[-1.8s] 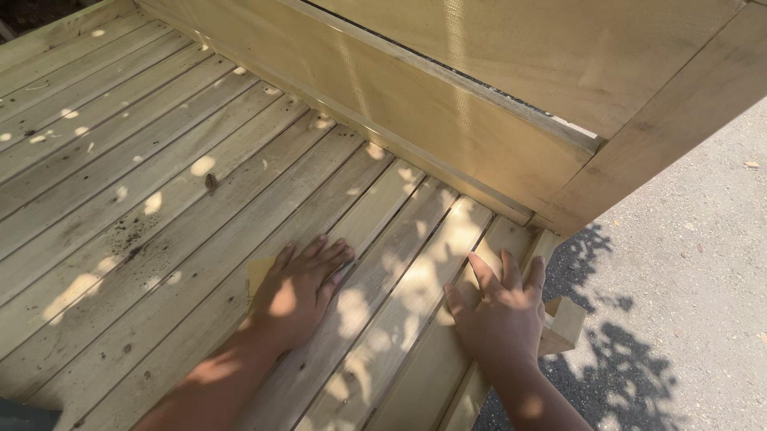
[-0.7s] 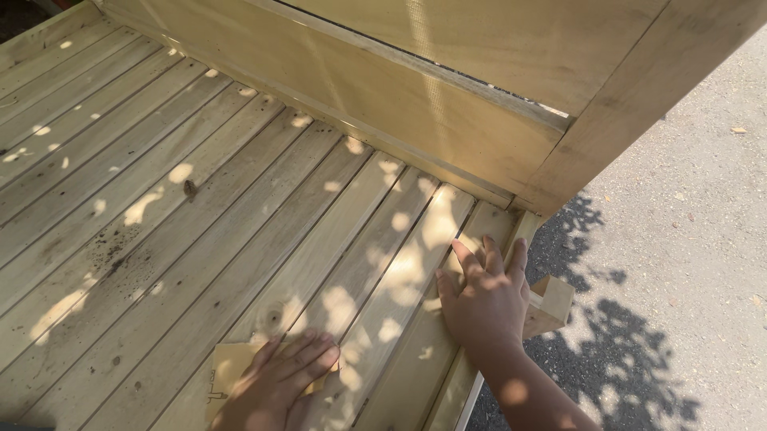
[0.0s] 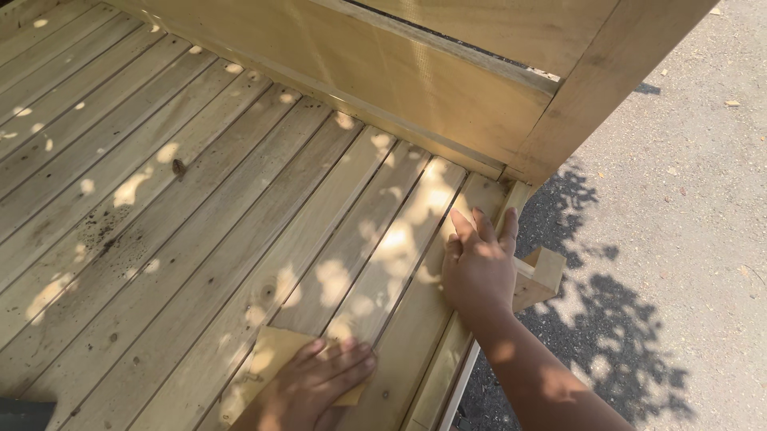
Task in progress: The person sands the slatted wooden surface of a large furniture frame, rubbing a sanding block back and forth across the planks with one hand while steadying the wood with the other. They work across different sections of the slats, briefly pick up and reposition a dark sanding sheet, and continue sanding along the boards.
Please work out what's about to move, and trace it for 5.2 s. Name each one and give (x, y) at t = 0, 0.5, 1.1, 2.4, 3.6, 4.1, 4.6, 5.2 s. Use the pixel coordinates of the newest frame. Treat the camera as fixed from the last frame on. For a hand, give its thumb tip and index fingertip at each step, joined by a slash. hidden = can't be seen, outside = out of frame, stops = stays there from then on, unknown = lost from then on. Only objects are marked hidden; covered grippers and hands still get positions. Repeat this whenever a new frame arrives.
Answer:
sandpaper sheet with tan back and dark face: (302, 374) (416, 207) (386, 298) outside (388, 312) outside (345, 380) (355, 362)
left hand: (350, 392)/(374, 358) (461, 211)/(469, 185) (426, 325)/(444, 294) outside (441, 324)/(454, 296) outside (396, 407)/(412, 364) (403, 387)/(417, 343)
right hand: (455, 238)/(455, 212) (459, 231)/(484, 202) (472, 228)/(481, 202) (409, 376)/(443, 331) (429, 417)/(438, 350) (415, 399)/(436, 344) (429, 401)/(442, 343) (422, 401)/(437, 345)

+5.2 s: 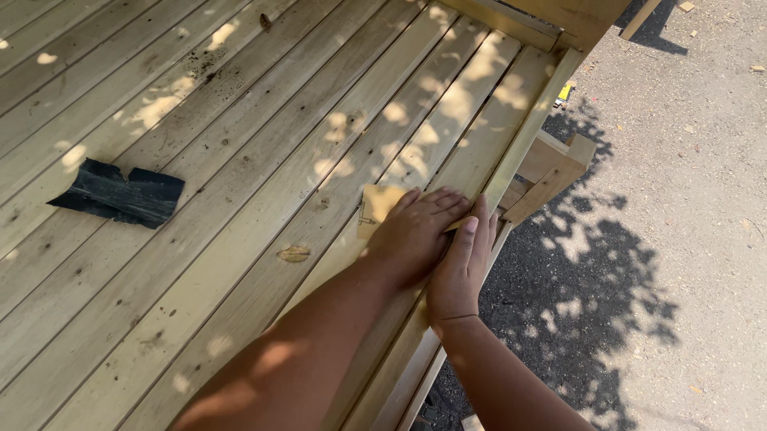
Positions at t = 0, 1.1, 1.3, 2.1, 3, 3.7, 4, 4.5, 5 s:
sandpaper sheet with tan back and dark face: (404, 217) (379, 247) (261, 419) (263, 422) (362, 262) (356, 281) (446, 169) (397, 226) (425, 184)
left hand: (447, 236)/(460, 203) (422, 275)/(443, 242) outside/(345, 404) outside/(349, 404) (404, 280)/(420, 254) (387, 304)/(422, 278) (484, 171)/(501, 155) (442, 249)/(458, 229) (467, 198)/(486, 175)
right hand: (475, 220)/(482, 194) (480, 218)/(503, 201) (458, 224)/(491, 219) (469, 226)/(472, 216) (466, 248)/(479, 226) (466, 256)/(476, 236) (468, 253)/(475, 238) (469, 256)/(476, 238) (463, 256)/(477, 235)

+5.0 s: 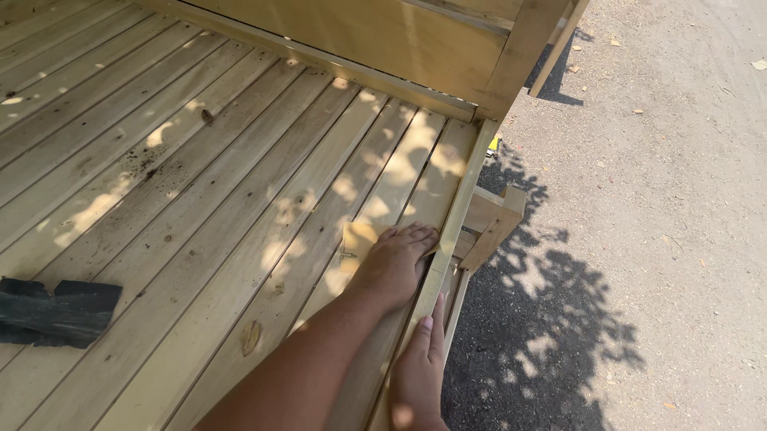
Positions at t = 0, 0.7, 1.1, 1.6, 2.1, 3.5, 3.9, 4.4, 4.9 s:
sandpaper sheet with tan back and dark face: (381, 248) (336, 346) outside (361, 288) (399, 212) (417, 190) (398, 231) (401, 234) (422, 178)
left hand: (422, 256)/(436, 233) (380, 353)/(401, 325) outside (404, 297)/(415, 272) (432, 231)/(439, 208) (422, 200)/(422, 196) (425, 245)/(439, 229) (432, 242)/(448, 221) (450, 187)/(448, 187)
right hand: (426, 316)/(437, 291) (435, 302)/(442, 279) (433, 302)/(441, 278) (429, 278)/(443, 264) (455, 215)/(460, 205) (470, 210)/(472, 200) (476, 208)/(472, 194) (472, 212)/(468, 196) (465, 208)/(466, 200)

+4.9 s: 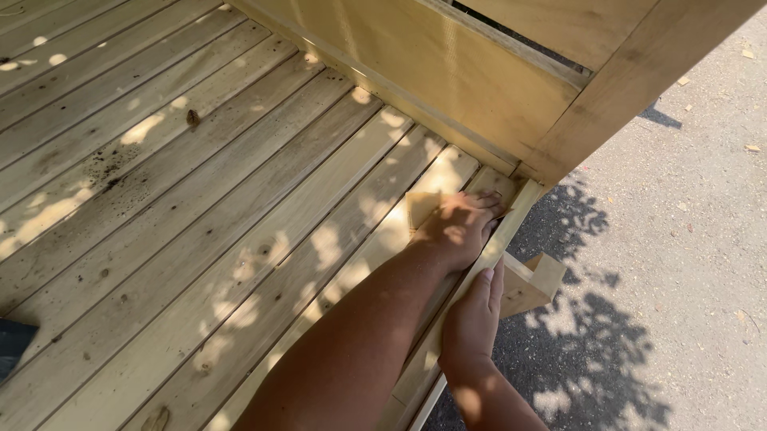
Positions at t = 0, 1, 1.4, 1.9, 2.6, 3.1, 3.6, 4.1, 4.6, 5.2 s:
sandpaper sheet with tan back and dark face: (448, 214) (319, 368) outside outside outside (358, 318) outside (294, 290) (363, 281) (248, 265)
left hand: (479, 235)/(478, 230) (372, 383)/(388, 354) outside outside outside (411, 332)/(422, 310) outside (277, 243)/(286, 267) (263, 333)/(267, 297) (131, 367)/(78, 346)
right hand: (487, 276)/(493, 258) (411, 371)/(441, 337) (402, 380)/(434, 344) (410, 371)/(440, 338) (410, 369)/(442, 336) (415, 381)/(442, 349) (407, 384)/(439, 355) (392, 370)/(449, 362) (360, 304)/(363, 279) (233, 323)/(219, 275)

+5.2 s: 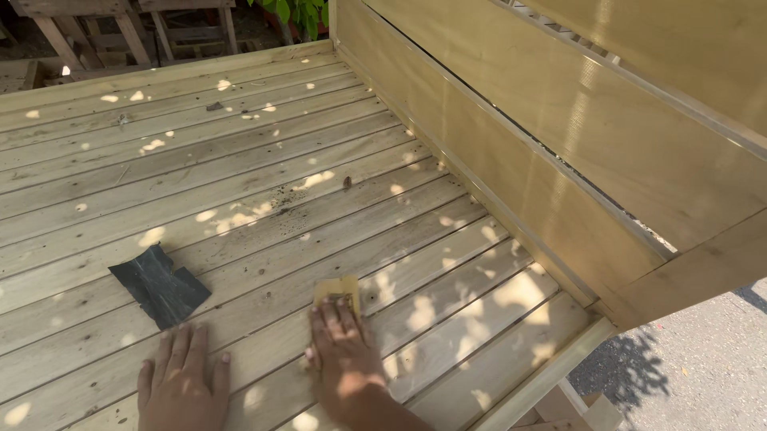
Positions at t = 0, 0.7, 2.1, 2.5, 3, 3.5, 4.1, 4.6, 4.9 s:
sandpaper sheet with tan back and dark face: (338, 304) (356, 264) (447, 207) (441, 199) (433, 182) (430, 176) (430, 178) (419, 190) (386, 201)
left hand: (222, 352)/(196, 320) (244, 350)/(217, 323) (288, 315)/(259, 297) (286, 322)/(256, 304) (288, 325)/(259, 308) (290, 321)/(263, 305) (296, 310)/(265, 290) stops
right hand: (311, 348)/(314, 304) (353, 307)/(348, 276) (449, 230)/(442, 212) (450, 225)/(436, 208) (435, 202)/(424, 186) (432, 199)/(422, 181) (430, 206)/(422, 187) (410, 214)/(404, 200) (391, 232)/(377, 221)

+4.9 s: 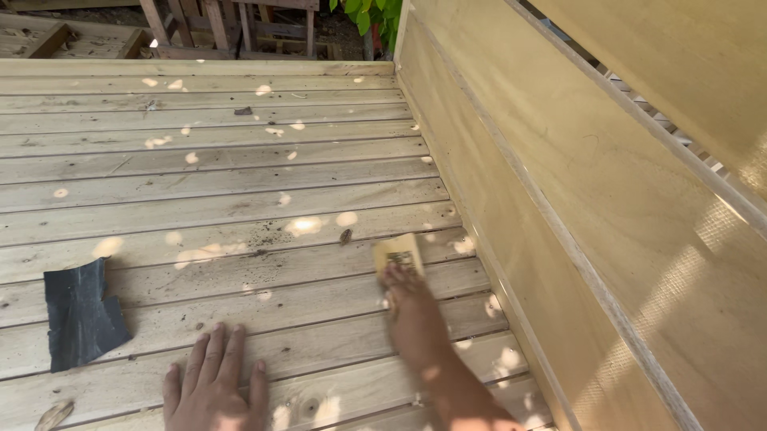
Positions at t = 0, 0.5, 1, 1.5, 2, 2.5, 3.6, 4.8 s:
sandpaper sheet with tan back and dark face: (398, 260) (308, 276) (326, 273) (372, 260) (434, 257) (458, 253) (335, 277) (407, 254)
left hand: (256, 359)/(234, 320) (274, 345)/(257, 315) (274, 327)/(252, 293) (270, 330)/(249, 289) stops
right hand: (393, 299)/(383, 279) (303, 312)/(298, 290) (318, 305)/(315, 282) (359, 294)/(351, 280) (409, 283)/(408, 261) (446, 278)/(442, 257) (333, 317)/(329, 298) (404, 287)/(400, 268)

